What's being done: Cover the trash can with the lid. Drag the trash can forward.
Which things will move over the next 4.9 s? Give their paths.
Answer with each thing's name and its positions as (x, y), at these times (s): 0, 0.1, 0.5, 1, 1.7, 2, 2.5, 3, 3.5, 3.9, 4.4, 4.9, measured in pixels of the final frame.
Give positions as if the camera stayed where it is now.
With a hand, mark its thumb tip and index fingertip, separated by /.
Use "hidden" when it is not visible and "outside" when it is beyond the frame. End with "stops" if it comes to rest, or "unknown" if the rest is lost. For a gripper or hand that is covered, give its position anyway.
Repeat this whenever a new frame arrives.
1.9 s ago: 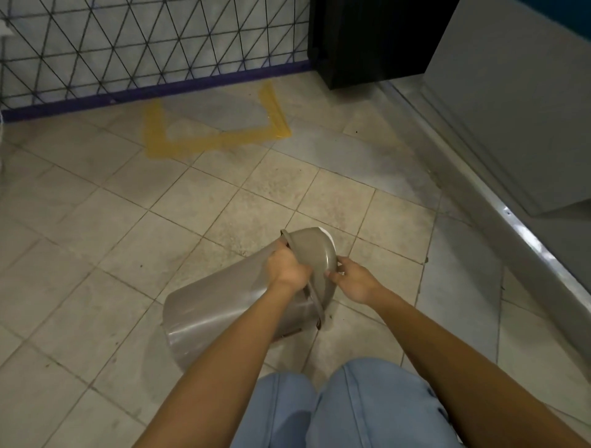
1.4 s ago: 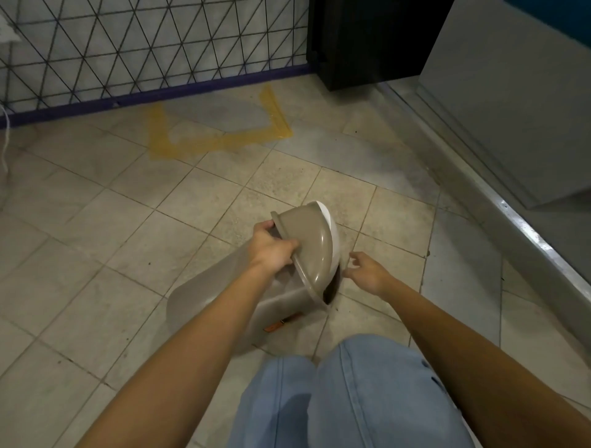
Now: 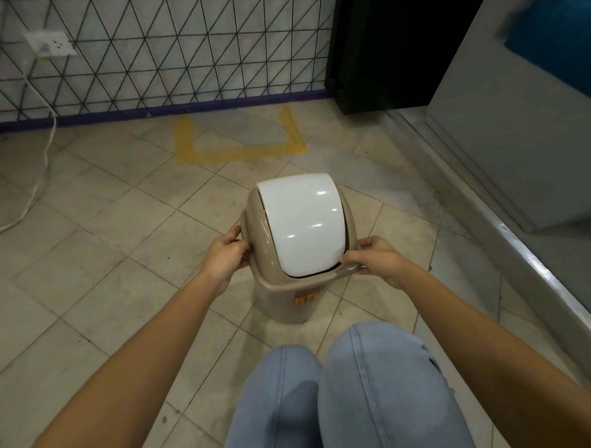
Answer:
beige trash can with white swing lid: (297, 245) (297, 246) (292, 247) (293, 247) (285, 225) (282, 207) (278, 172) (268, 155) (257, 144) (252, 135) (250, 127) (246, 118)
left hand: (248, 248)/(243, 224) (245, 251)/(239, 226) (240, 256)/(239, 229) (262, 285)/(239, 236) (261, 255)/(237, 218) (256, 232)/(236, 204) (252, 198)/(234, 176) (243, 182)/(225, 162) (234, 168)/(218, 149) (233, 158)/(211, 131) (241, 148)/(209, 114) (236, 137)/(205, 105)
right hand: (339, 259)/(351, 250) (336, 264)/(348, 254) (328, 269)/(349, 243) (325, 291)/(339, 225) (311, 260)/(327, 205) (306, 239)/(323, 189) (299, 201)/(311, 160) (289, 181)/(301, 145) (276, 168)/(290, 134) (270, 158)/(285, 120) (266, 149)/(283, 108) (262, 137)/(277, 97)

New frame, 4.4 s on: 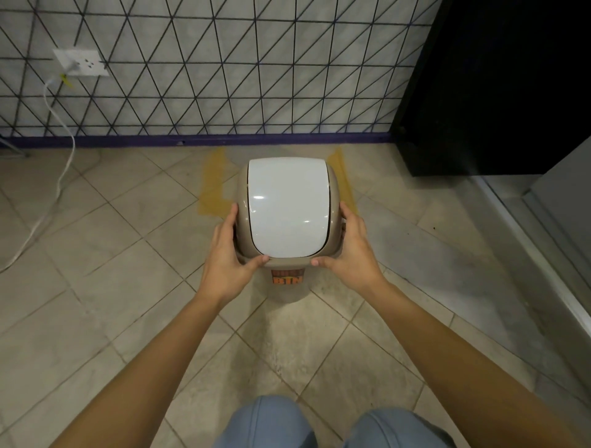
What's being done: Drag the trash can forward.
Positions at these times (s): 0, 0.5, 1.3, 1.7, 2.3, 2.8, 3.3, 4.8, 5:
beige trash can with white swing lid: (288, 226) (285, 206) (276, 170) (272, 148) (274, 138) (277, 123) (277, 110) (276, 96) (275, 95)
left hand: (271, 256)/(232, 202) (267, 232)/(231, 183) (260, 197)/(229, 151) (256, 173)/(223, 138) (254, 156)/(230, 135) (256, 138)/(237, 119) (258, 126)/(238, 109) (258, 107)/(241, 92) (258, 107)/(241, 91)
right hand: (307, 262)/(342, 201) (304, 236)/(334, 179) (294, 201)/(321, 149) (288, 177)/(316, 136) (289, 159)/(311, 132) (290, 142)/(309, 118) (291, 130)/(310, 107) (293, 109)/(310, 94) (292, 107)/(309, 91)

